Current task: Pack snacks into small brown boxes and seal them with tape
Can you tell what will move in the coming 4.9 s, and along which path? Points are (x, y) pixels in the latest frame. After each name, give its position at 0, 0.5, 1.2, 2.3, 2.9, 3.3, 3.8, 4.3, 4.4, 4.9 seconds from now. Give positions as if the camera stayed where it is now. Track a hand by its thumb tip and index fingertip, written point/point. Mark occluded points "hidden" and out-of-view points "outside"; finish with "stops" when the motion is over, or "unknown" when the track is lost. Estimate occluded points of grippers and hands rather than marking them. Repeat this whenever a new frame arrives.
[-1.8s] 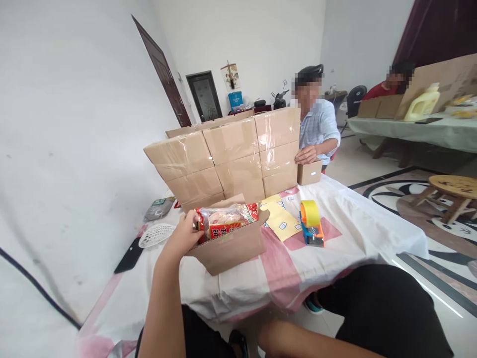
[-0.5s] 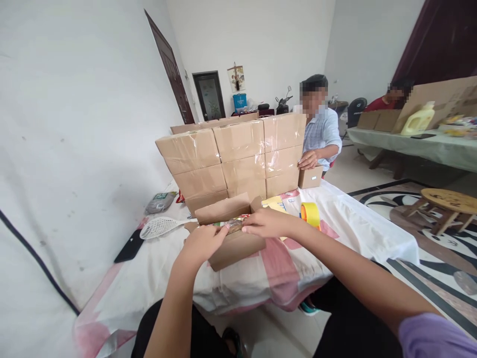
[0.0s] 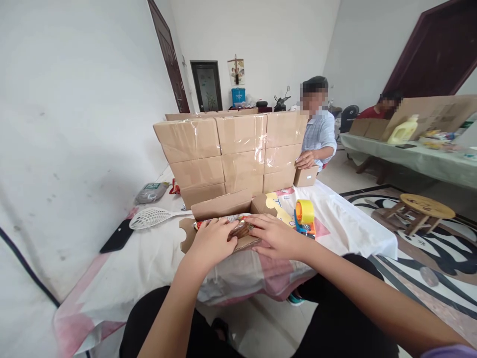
red and clear snack bag: (237, 229) (240, 232) (241, 234) (234, 194) (296, 198) (346, 158) (331, 159) (339, 159) stops
open brown cardboard box: (230, 227) (228, 230) (226, 234) (221, 235) (221, 235) (218, 229) (215, 221) (219, 223) stops
left hand: (233, 235)/(241, 226) (233, 243)/(241, 232) (238, 236)/(240, 227) (215, 209)/(208, 188) (244, 220)/(252, 213) (234, 212)/(232, 199) (222, 215)/(223, 213) stops
right hand: (254, 250)/(245, 235) (257, 259)/(254, 250) (262, 253)/(253, 242) (250, 225)/(255, 188) (310, 214)/(310, 208) (349, 165)/(351, 167) (333, 164)/(337, 166) (339, 163)/(344, 166) stops

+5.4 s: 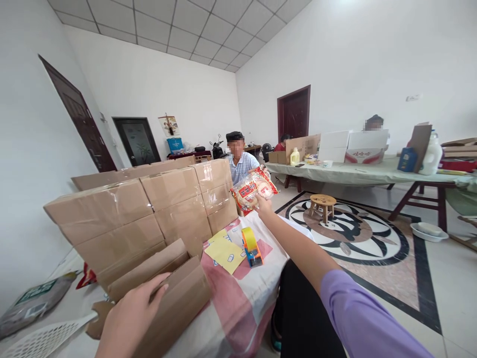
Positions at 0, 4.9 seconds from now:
open brown cardboard box: (157, 294) (168, 282)
left hand: (160, 282)/(167, 277) (171, 282)/(177, 278)
right hand: (256, 194)/(261, 195) outside/(273, 346)

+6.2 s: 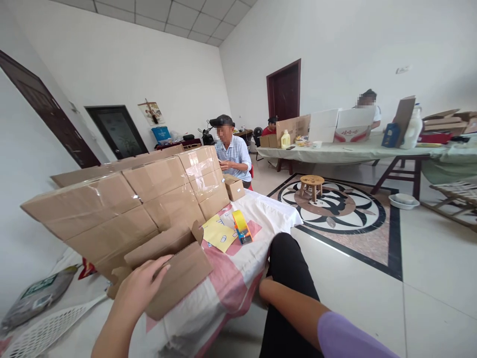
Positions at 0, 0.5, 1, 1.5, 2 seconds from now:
tape dispenser with yellow tape: (241, 227) (241, 227) (241, 227) (242, 208) (245, 197)
left hand: (165, 264)/(170, 257) (194, 262)/(197, 266) (272, 318)/(282, 308) (270, 332)/(280, 313) (275, 322)/(279, 308)

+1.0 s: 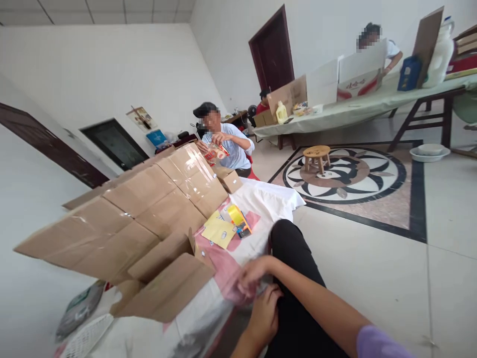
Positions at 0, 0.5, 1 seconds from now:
tape dispenser with yellow tape: (238, 221) (238, 201) (241, 189)
left hand: (277, 308)/(287, 298) (279, 318)/(287, 301) (283, 309)/(285, 297)
right hand: (239, 263)/(243, 260) (236, 206)/(241, 199) (244, 191)/(246, 183)

